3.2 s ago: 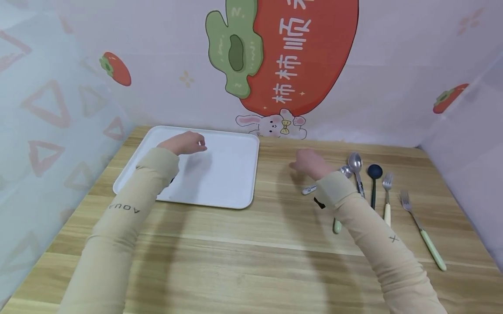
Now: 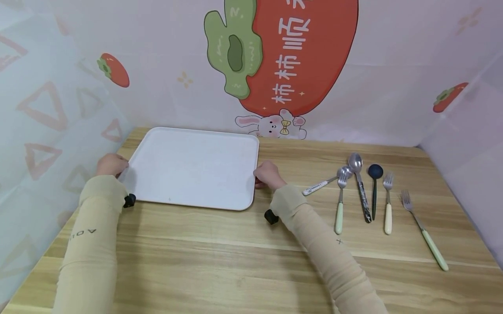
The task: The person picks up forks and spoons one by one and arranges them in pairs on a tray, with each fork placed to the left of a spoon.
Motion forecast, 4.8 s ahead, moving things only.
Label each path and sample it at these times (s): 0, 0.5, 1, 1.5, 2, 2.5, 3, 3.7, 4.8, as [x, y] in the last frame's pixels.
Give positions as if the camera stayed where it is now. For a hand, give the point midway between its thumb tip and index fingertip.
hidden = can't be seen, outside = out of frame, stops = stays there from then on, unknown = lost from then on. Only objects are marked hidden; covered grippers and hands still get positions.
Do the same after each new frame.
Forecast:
white rectangular tray: [189, 167] [191, 170] [194, 176] [199, 184] [203, 192] [208, 200] [213, 209] [217, 220] [218, 222]
left hand: [118, 164] [120, 166] [125, 169] [132, 170] [136, 178] [138, 186] [142, 194] [144, 206] [146, 206]
right hand: [253, 176] [254, 176] [257, 182] [262, 188] [270, 198] [277, 206] [286, 215] [292, 226] [294, 229]

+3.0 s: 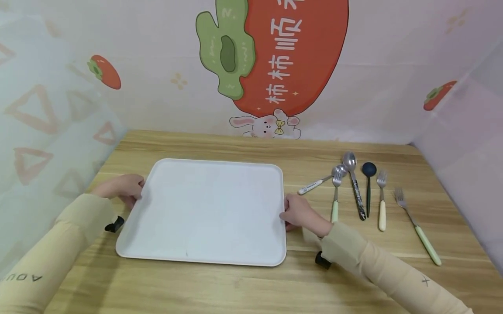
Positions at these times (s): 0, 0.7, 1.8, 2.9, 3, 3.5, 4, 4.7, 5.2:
white rectangular tray: [208, 210] [212, 221] [213, 223] [219, 225] [221, 226] stops
green-handled fork: [336, 199] [336, 199] [336, 199] [335, 201] [335, 201] [335, 200] [335, 204] [314, 212] [293, 214]
left hand: [135, 197] [138, 209] [140, 209] [144, 211] stops
right hand: [282, 214] [288, 225] [289, 228] [330, 204] [332, 205] [331, 207] [330, 212] [309, 216] [290, 217]

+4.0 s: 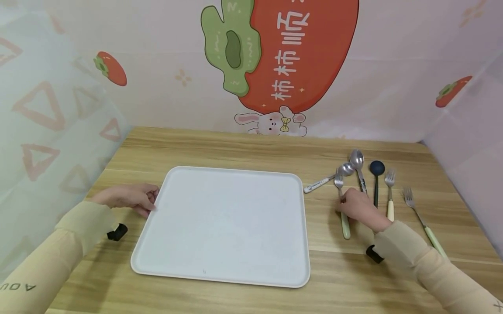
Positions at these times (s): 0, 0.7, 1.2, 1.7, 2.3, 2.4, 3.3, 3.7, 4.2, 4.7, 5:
green-handled fork: [342, 203] [320, 211] [298, 213] [274, 218] [251, 216] [245, 216] [214, 212] [201, 211] [183, 206] [174, 208] [172, 208]
right hand: [336, 211] [315, 215] [295, 216] [271, 220] [249, 219] [243, 219] [209, 214] [196, 213] [178, 210] [165, 215] [163, 216]

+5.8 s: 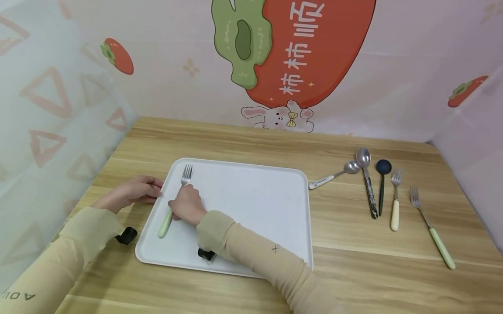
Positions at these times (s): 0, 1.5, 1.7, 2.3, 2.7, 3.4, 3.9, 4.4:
right hand: [172, 200] [219, 212] [232, 211] [274, 203] [301, 196] [338, 189] [357, 181] [379, 176]

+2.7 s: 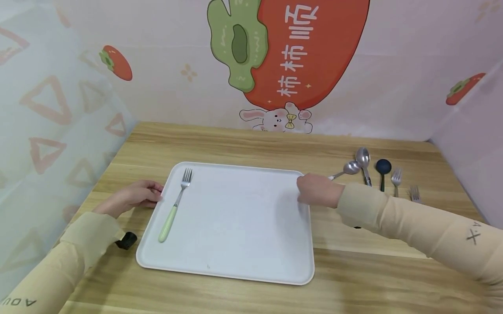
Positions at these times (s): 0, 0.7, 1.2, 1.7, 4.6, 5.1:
black spoon: [382, 182] [382, 182] [382, 182] [382, 182] hidden [350, 186]
right hand: [300, 197] [337, 189] [356, 181] [379, 176] unknown

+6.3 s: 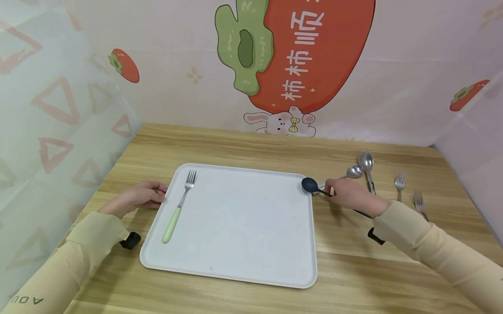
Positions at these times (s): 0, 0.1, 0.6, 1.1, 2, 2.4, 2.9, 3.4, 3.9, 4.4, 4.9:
black spoon: [333, 196] [331, 197] [319, 201] [306, 204] [286, 213] [274, 214] [260, 215] [244, 210] [226, 205] [214, 202] [203, 203]
right hand: [327, 197] [325, 198] [312, 201] [300, 204] [282, 214] [270, 215] [256, 216] [240, 212] [222, 207] [210, 204] [199, 204]

